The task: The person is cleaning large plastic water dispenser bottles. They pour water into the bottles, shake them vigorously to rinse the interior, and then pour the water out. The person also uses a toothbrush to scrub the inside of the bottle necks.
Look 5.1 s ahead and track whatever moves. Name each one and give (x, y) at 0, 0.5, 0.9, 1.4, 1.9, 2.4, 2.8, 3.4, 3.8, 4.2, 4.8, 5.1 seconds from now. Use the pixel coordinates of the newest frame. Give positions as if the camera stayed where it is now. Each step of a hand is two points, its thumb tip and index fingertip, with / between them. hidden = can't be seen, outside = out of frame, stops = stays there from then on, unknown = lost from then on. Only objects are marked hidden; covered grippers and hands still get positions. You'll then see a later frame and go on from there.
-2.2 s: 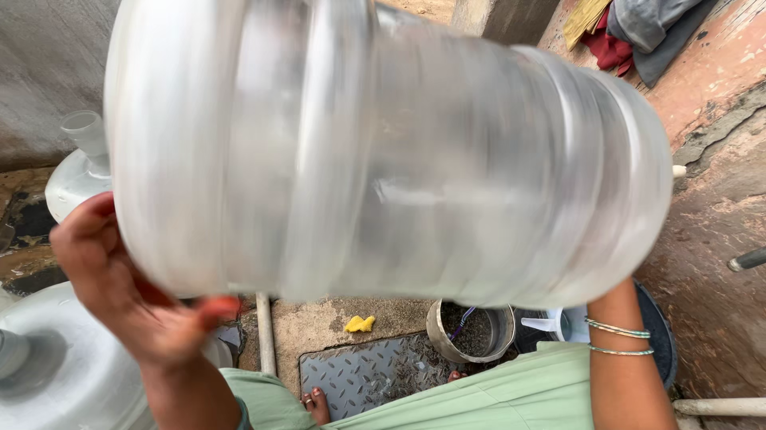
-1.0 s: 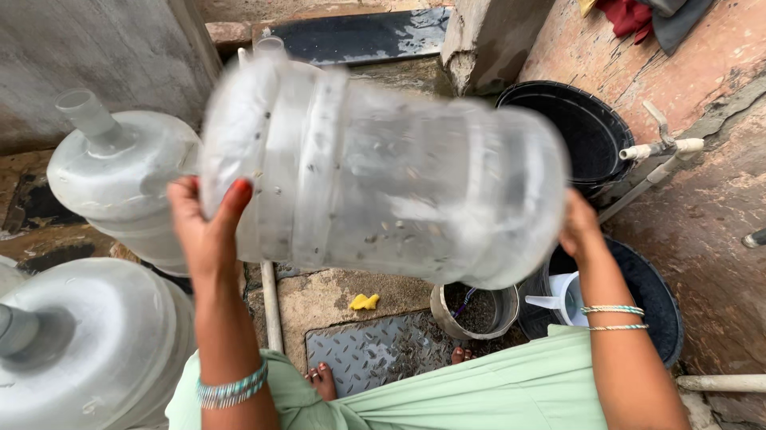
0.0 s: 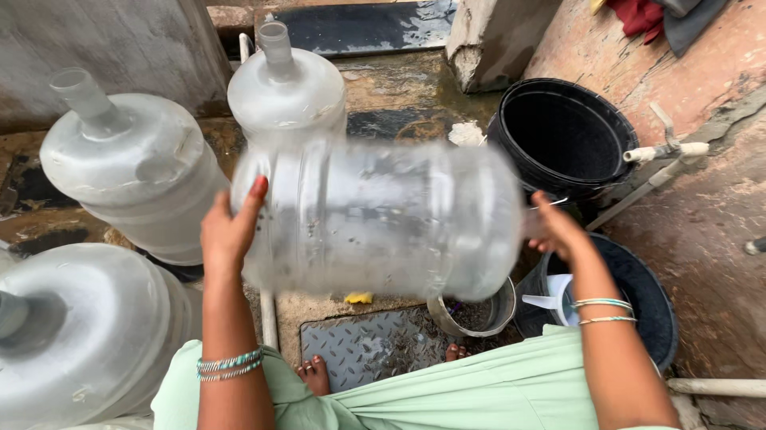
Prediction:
clear water dispenser bottle with blue lettering: (381, 219) (380, 133) (365, 199) (410, 113) (367, 251) (416, 129) (370, 242) (390, 136) (368, 258) (391, 131) (369, 242) (408, 124)
left hand: (262, 184)/(236, 192) (153, 234)/(140, 189) (264, 185)/(219, 183) (173, 212)/(158, 135) (281, 187)/(236, 202) (255, 219)/(179, 118) (279, 185)/(237, 197) (218, 232)/(137, 133) (278, 195)/(237, 214) (187, 203)/(158, 142) (275, 188)/(231, 205) (183, 224)/(172, 158)
right hand: (538, 195)/(523, 222) (673, 159)/(634, 140) (548, 179)/(528, 202) (636, 142)/(607, 137) (511, 210)/(504, 240) (645, 144)/(616, 135) (530, 202)/(520, 230) (668, 161)/(601, 145) (516, 209)/(508, 251) (634, 158)/(597, 152) (522, 201)/(512, 237) (666, 167)/(622, 150)

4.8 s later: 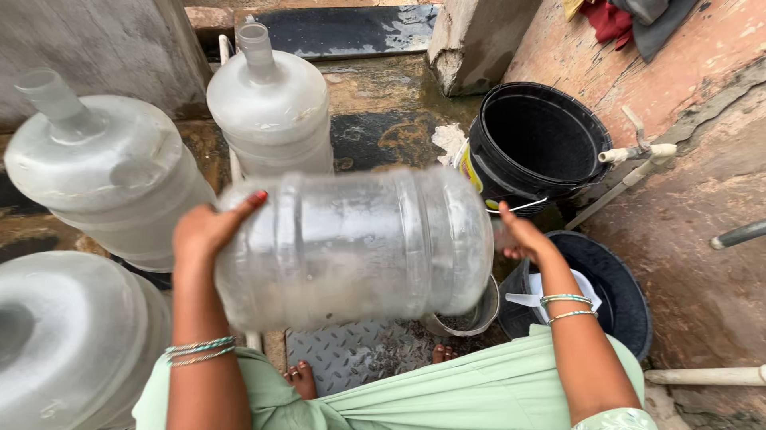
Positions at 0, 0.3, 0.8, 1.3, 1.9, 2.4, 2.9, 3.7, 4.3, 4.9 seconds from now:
clear water dispenser bottle with blue lettering: (357, 247) (391, 132) (365, 231) (367, 142) (334, 249) (377, 157) (345, 211) (363, 256) (361, 155) (363, 132)
left hand: (258, 197)/(213, 215) (160, 244)/(148, 173) (261, 201)/(223, 205) (131, 279)/(93, 175) (238, 204)/(194, 216) (215, 259)/(153, 157) (225, 203)/(182, 199) (267, 203)/(222, 219) (219, 245)/(114, 165) (102, 216)/(143, 171)
right hand: (507, 201)/(498, 237) (644, 168)/(602, 151) (530, 194)/(512, 233) (635, 168)/(578, 161) (496, 202)/(491, 235) (588, 157)/(544, 168) (527, 180)/(504, 202) (511, 197)/(502, 230) (599, 178)/(551, 166) (613, 175)/(584, 164)

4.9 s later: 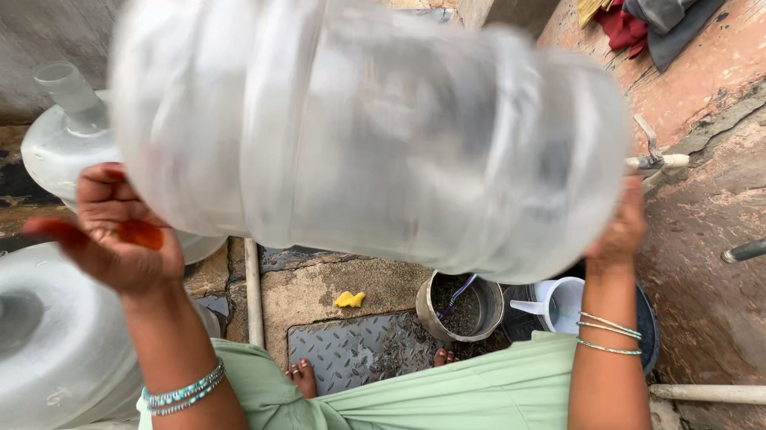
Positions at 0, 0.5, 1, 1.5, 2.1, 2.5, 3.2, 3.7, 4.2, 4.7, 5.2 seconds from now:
clear water dispenser bottle with blue lettering: (371, 137) (371, 191) (393, 135) (377, 236) (387, 162) (370, 254) (376, 170) (400, 93) (552, 162) (629, 178) (581, 151)
left hand: (106, 214)/(149, 168) (257, 184)/(207, 176) (153, 224)/(165, 167) (269, 196)/(228, 198) (229, 293)/(111, 190) (277, 198)/(224, 208) (256, 193)/(213, 167) (277, 129)/outside unknown
right hand: (620, 192)/(591, 178) (562, 188)/(531, 206) (648, 187)/(606, 179) (545, 200)/(527, 232) (660, 194)/(614, 171) (514, 214)/(502, 246) (556, 189)/(525, 197) (553, 201)/(518, 191) (499, 196)/(474, 182) (492, 194)/(474, 180) (520, 242)/(509, 228)

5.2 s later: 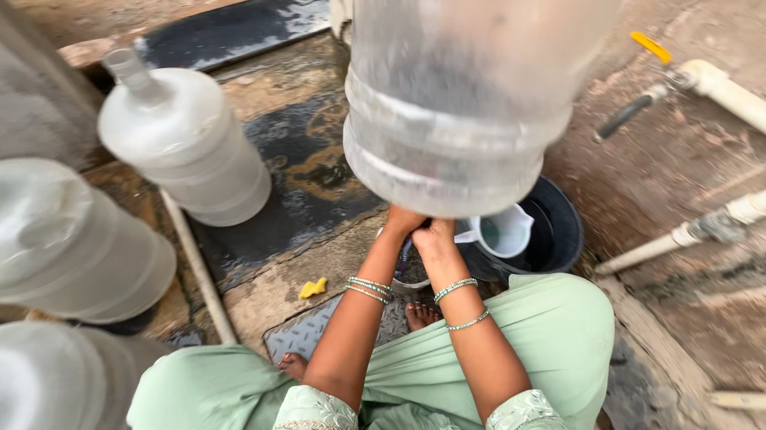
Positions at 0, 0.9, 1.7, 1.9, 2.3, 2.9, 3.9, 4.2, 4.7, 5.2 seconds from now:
clear water dispenser bottle with blue lettering: (461, 84) (431, 111) (454, 82) (438, 97) (423, 105) (426, 115) (492, 72) (490, 82) (344, 112) (265, 170)
left hand: (437, 210)/(386, 179) (430, 171)/(389, 169) (451, 179)/(409, 164) (440, 178)/(402, 170) (429, 178)/(397, 173) (430, 175)/(405, 170) (450, 168)/(427, 161) (448, 165)/(429, 158) (435, 162)/(423, 159) (295, 119)/(324, 97)
right hand: (442, 185)/(430, 176) (435, 205)/(424, 200) (446, 186)/(435, 177) (440, 192)/(429, 184) (433, 178)/(421, 170) (442, 209)/(431, 202) (448, 165)/(435, 160) (451, 171)/(438, 166) (453, 176)/(441, 173) (460, 173)/(446, 170)

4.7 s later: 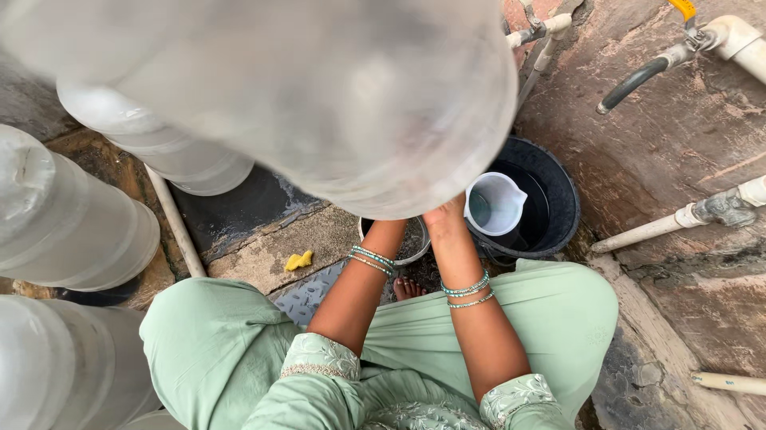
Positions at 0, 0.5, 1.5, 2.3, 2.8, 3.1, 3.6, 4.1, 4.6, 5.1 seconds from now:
clear water dispenser bottle with blue lettering: (329, 84) (231, 152) (292, 160) (292, 160) (292, 160) (292, 160) (300, 157) (296, 181) stops
white plastic mug with spout: (494, 204) (494, 204) (494, 204) (494, 204) (501, 177) (499, 194) (514, 191) (450, 86) (291, 56) (277, 25)
small yellow sponge: (298, 260) (298, 260) (304, 251) (339, 281) stops
left hand: (427, 140)/(415, 136) (261, 94)/(294, 67) (259, 99)/(326, 97) (243, 100)/(314, 92) (261, 74)/(235, 61) (299, 104)/(235, 69) (305, 111)/(271, 89) (304, 124)/(286, 98) (309, 128)/(283, 101) (309, 127)/(282, 103)
right hand: (448, 155)/(436, 151) (456, 152)/(441, 148) (321, 279)/(322, 269) (402, 187)/(416, 192) (509, 182)/(512, 182) (524, 194)/(515, 196) (509, 188)/(519, 189) (448, 121)/(463, 116) (341, 105)/(346, 98) (338, 80)/(343, 68)

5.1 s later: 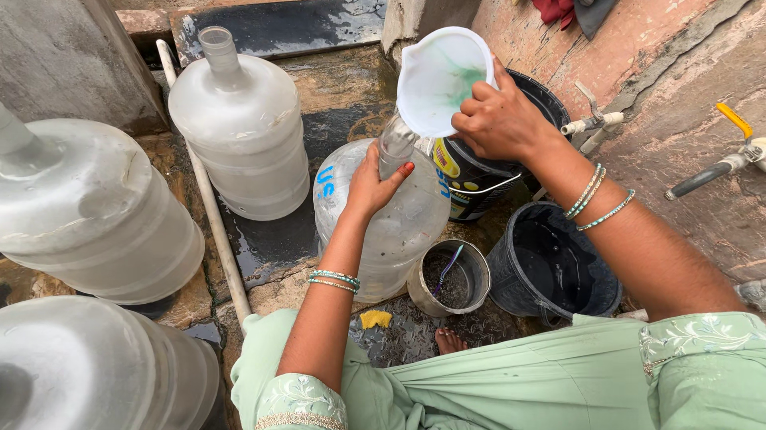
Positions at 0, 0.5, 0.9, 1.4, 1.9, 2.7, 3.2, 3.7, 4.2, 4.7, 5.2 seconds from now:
clear water dispenser bottle with blue lettering: (381, 217) (382, 214) (382, 214) (381, 212) (383, 205) (373, 207) (408, 130) (459, 115) (394, 120) (374, 124) (378, 201)
white plastic mug with spout: (445, 84) (446, 82) (454, 67) (450, 64) (504, 126) (548, 258) stops
left hand: (411, 167)/(381, 140) (408, 175)/(376, 145) (407, 186)/(376, 148) (407, 187)/(373, 151) (418, 206)/(359, 152) (293, 214)/(293, 213) (292, 213)/(293, 216) (287, 187)/(285, 182) (325, 114)/(256, 59) (228, 137)/(201, 103) (287, 161)/(243, 168)
right hand: (461, 134)/(470, 125) (466, 127)/(475, 123) (466, 108)/(477, 109) (459, 110)/(470, 111) (493, 155)/(507, 158) (346, 141)/(371, 123) unknown

